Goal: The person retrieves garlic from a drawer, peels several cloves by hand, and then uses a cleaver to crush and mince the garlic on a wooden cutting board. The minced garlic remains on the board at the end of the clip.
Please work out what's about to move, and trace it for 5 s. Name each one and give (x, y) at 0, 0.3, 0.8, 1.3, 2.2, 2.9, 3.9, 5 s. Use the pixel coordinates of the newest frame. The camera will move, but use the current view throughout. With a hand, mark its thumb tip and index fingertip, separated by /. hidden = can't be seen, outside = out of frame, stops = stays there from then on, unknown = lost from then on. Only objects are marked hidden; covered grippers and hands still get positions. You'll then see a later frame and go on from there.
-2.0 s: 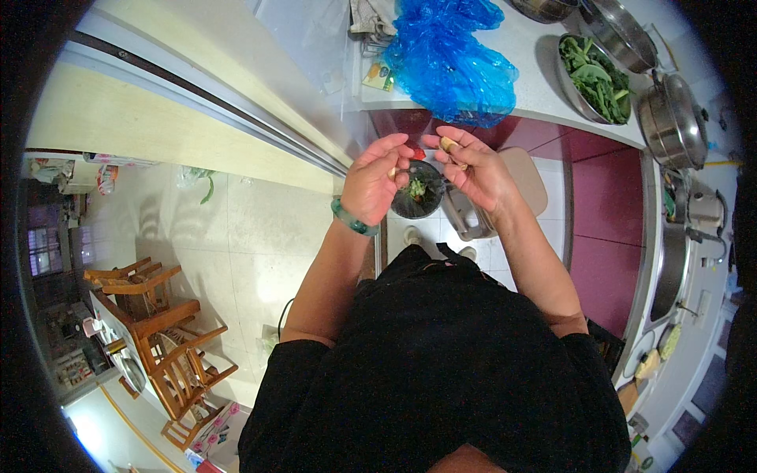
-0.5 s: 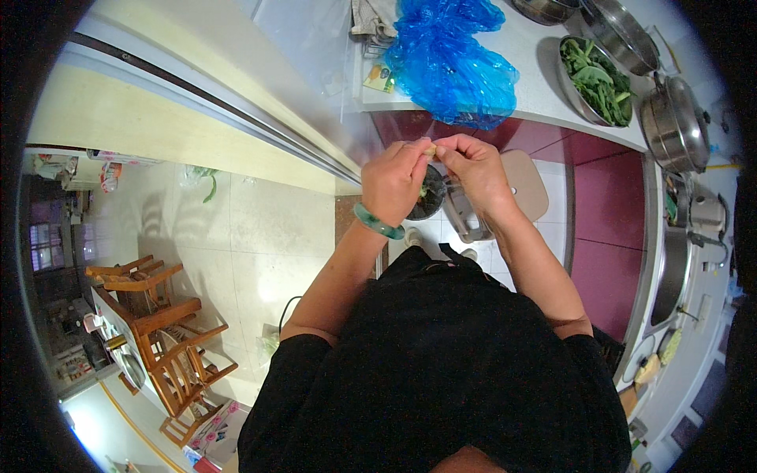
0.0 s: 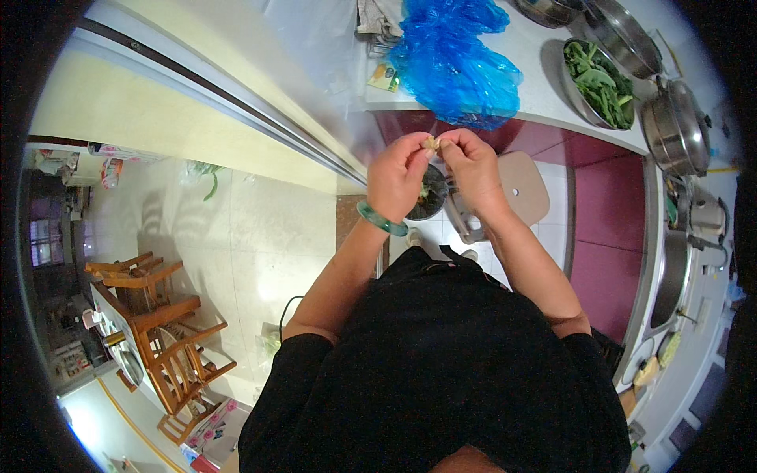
small garlic clove: (431, 144) (412, 136) (422, 149) (423, 147) (423, 149) (424, 149) (411, 142) (418, 141)
left hand: (427, 152)/(427, 140) (410, 145)/(414, 132) (417, 155)/(420, 142) (419, 151)/(426, 139) (426, 160)/(431, 132) (423, 157)/(426, 135) (418, 150)/(423, 133) (424, 150)/(429, 133)

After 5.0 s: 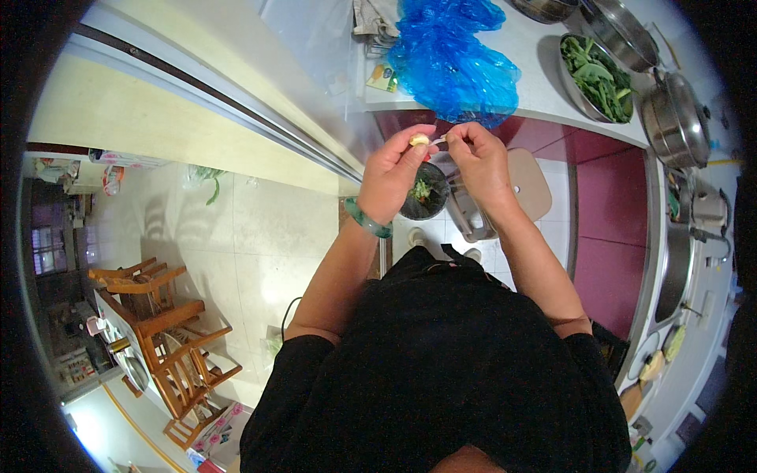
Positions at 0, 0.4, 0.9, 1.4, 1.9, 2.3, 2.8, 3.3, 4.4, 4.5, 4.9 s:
small garlic clove: (419, 140) (419, 145) (425, 156) (425, 148) (405, 135) (413, 140) (423, 148) (425, 155) (395, 182) (393, 185) (404, 181)
plump garlic clove: hidden hidden hidden hidden hidden hidden hidden hidden (456, 155) (449, 154) (439, 155)
left hand: (425, 148)/(430, 131) (421, 153)/(424, 129) (419, 155)/(424, 135) (424, 156)/(428, 135) (399, 137)/(409, 123) (403, 141)/(413, 131) (418, 152)/(425, 145) (410, 153)/(426, 143) (401, 157)/(413, 148) (401, 151)/(410, 139) (431, 172)/(427, 147)
right hand: (451, 136)/(450, 141) (452, 138)/(445, 133) (437, 151)/(437, 145) (441, 140)/(437, 147) (450, 134)/(447, 141) (434, 146)/(437, 150) (433, 153)/(438, 164) (434, 148)/(436, 171) (471, 125)/(443, 122) (466, 129)/(442, 121) (447, 140)/(436, 123)

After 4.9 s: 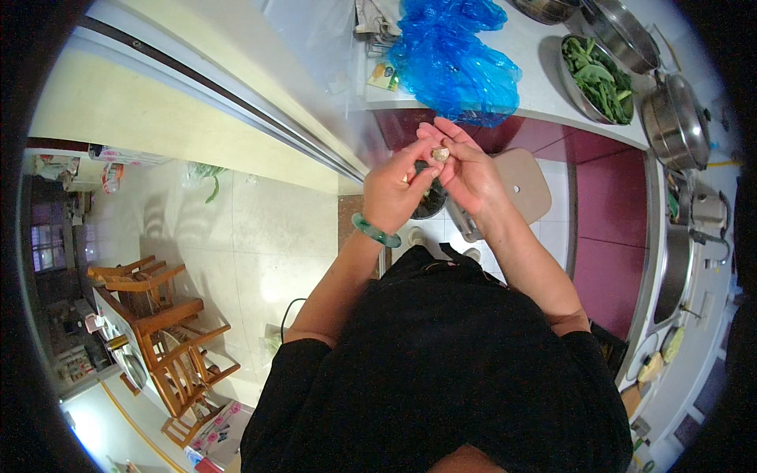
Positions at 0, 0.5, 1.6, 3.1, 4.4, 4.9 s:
small garlic clove: (405, 179) (405, 171) (404, 164) (386, 164) (388, 173) (389, 173)
plump garlic clove: (440, 154) (432, 152) (429, 143) (415, 148) (402, 146) (413, 142)
left hand: (432, 170)/(428, 145) (434, 163)/(432, 149) (428, 154)/(422, 138) (415, 154)/(413, 145) (387, 147)/(399, 141) (410, 150)/(409, 133)
right hand: (447, 138)/(437, 122) (445, 141)/(434, 139) (443, 139)/(434, 139) (429, 142)/(423, 147) (423, 147)/(419, 140) (423, 147)/(427, 144)

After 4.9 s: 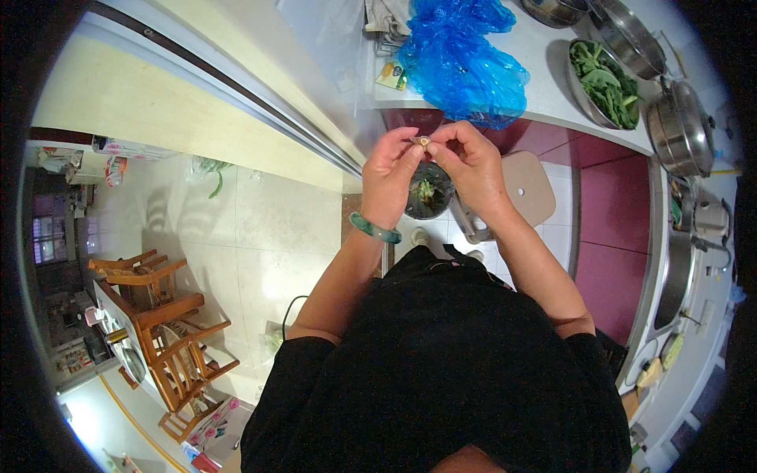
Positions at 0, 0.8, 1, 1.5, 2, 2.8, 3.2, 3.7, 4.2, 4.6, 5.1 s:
plump garlic clove: (422, 142) (422, 153) (422, 151) (406, 137) (423, 146) (423, 149) (417, 151) (419, 149) (418, 155) (417, 148) (423, 155)
left hand: (419, 150)/(419, 133) (423, 160)/(422, 143) (422, 160)/(421, 143) (396, 140)/(411, 129) (420, 152)/(428, 139) (424, 154)/(431, 137) (412, 156)/(421, 133) (420, 159)/(420, 140) (421, 165)/(419, 150) (421, 160)/(420, 146) (428, 165)/(426, 150)
right hand: (432, 147)/(436, 143) (433, 149)/(430, 151) (430, 145)/(429, 151) (450, 140)/(445, 145) (435, 147)/(433, 142) (443, 140)/(438, 148) (443, 141)/(437, 140) (427, 152)/(426, 146) (432, 156)/(431, 151) (442, 150)/(442, 146) (440, 154)/(442, 149)

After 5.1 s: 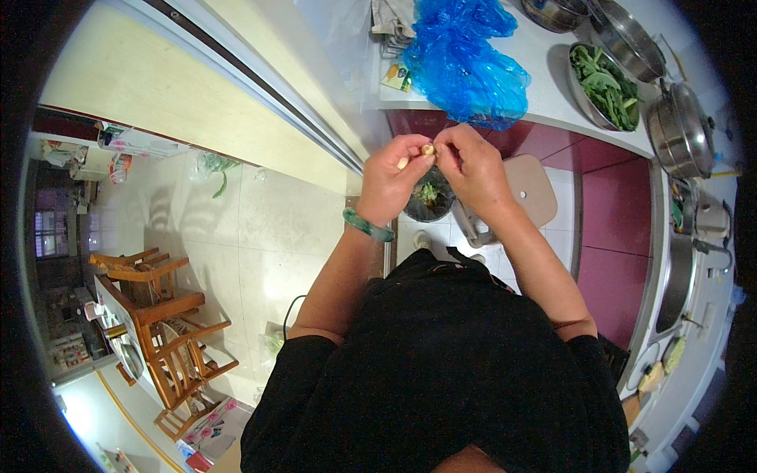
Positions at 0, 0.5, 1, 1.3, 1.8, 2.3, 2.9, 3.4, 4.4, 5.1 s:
plump garlic clove: (427, 149) (412, 137) (420, 142) (421, 146) (426, 141) (411, 129) (428, 138) (431, 137) (418, 133) (429, 137)
left hand: (431, 158)/(430, 144) (409, 140)/(412, 123) (424, 150)/(422, 133) (424, 154)/(425, 135) (424, 148)/(424, 133) (404, 134)/(409, 118) (419, 144)/(426, 137) (419, 139)/(431, 130) (399, 130)/(427, 127) (423, 140)/(430, 130)
right hand: (443, 147)/(445, 143) (454, 136)/(454, 140) (441, 142)/(439, 139) (437, 147)/(436, 143) (441, 134)/(439, 140) (449, 134)/(444, 139) (434, 143)/(446, 145) (441, 132)/(442, 144) (449, 126)/(447, 120) (444, 133)/(446, 132)

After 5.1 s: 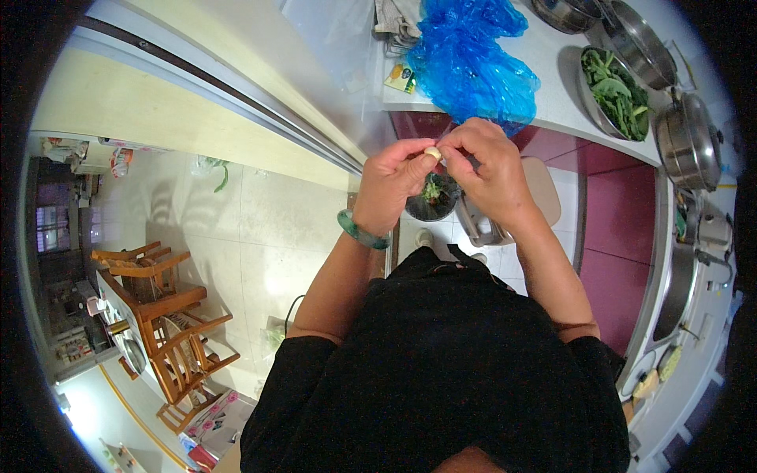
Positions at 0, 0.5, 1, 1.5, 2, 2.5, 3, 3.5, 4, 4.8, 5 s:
small garlic clove: hidden hidden hidden hidden (408, 176) (415, 171) (422, 170) (427, 176) (430, 182) (475, 213) (536, 259)
plump garlic clove: (433, 154) (438, 162) (435, 163) (430, 162) (439, 166) (447, 159) (463, 165) (467, 165) (464, 170) (509, 209) (565, 261)
left hand: (427, 157)/(434, 144) (428, 159)/(440, 149) (430, 163)/(440, 152) (423, 165)/(435, 148) (434, 178)/(443, 147) (441, 173)/(448, 145) (451, 173)/(459, 153) (454, 173)/(459, 155) (458, 182)/(461, 148) (506, 226)/(506, 191) (558, 273)/(564, 243)
right hand: (449, 152)/(451, 151) (453, 158)/(455, 155) (454, 160)/(456, 159) (449, 166)/(451, 160) (474, 147)/(474, 152) (464, 168)/(465, 157) (472, 177)/(478, 164) (477, 178)/(486, 173) (472, 189)/(480, 180) (516, 230)/(523, 223) (569, 277)/(578, 270)

